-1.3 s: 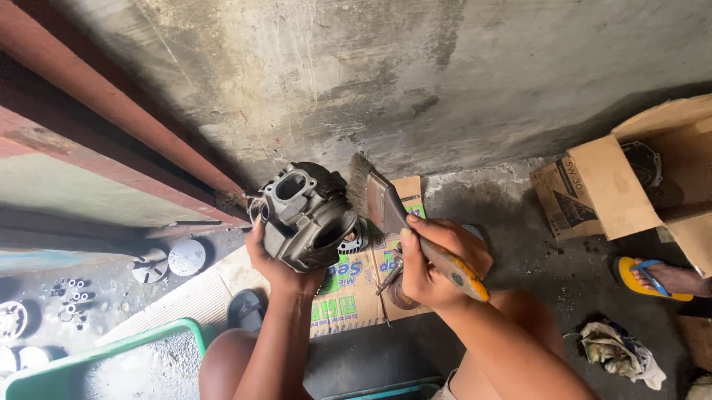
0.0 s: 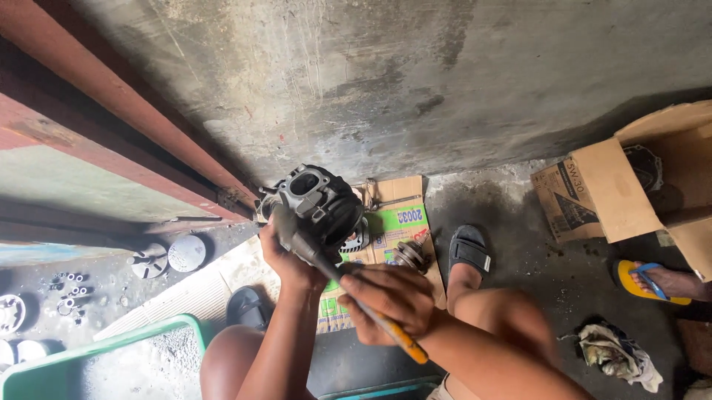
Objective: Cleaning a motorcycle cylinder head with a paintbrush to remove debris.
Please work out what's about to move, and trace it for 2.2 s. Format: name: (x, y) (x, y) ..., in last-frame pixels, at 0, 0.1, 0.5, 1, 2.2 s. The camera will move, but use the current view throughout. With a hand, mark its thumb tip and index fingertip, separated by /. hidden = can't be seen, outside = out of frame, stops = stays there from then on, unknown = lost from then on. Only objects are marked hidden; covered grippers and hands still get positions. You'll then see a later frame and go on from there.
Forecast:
metal motorcycle cylinder head: (314, 209) (314, 207) (315, 215) (319, 209) (329, 220)
paintbrush with yellow handle: (343, 282) (332, 291) (401, 217) (366, 257) (404, 209)
left hand: (275, 218)/(296, 215) (276, 215)/(295, 198) (282, 213)/(305, 192) (289, 211)/(311, 193) (313, 228)/(325, 209)
right hand: (342, 296)/(347, 282) (332, 304)/(336, 291) (401, 223)/(399, 209) (370, 264)/(363, 250) (404, 211)/(402, 202)

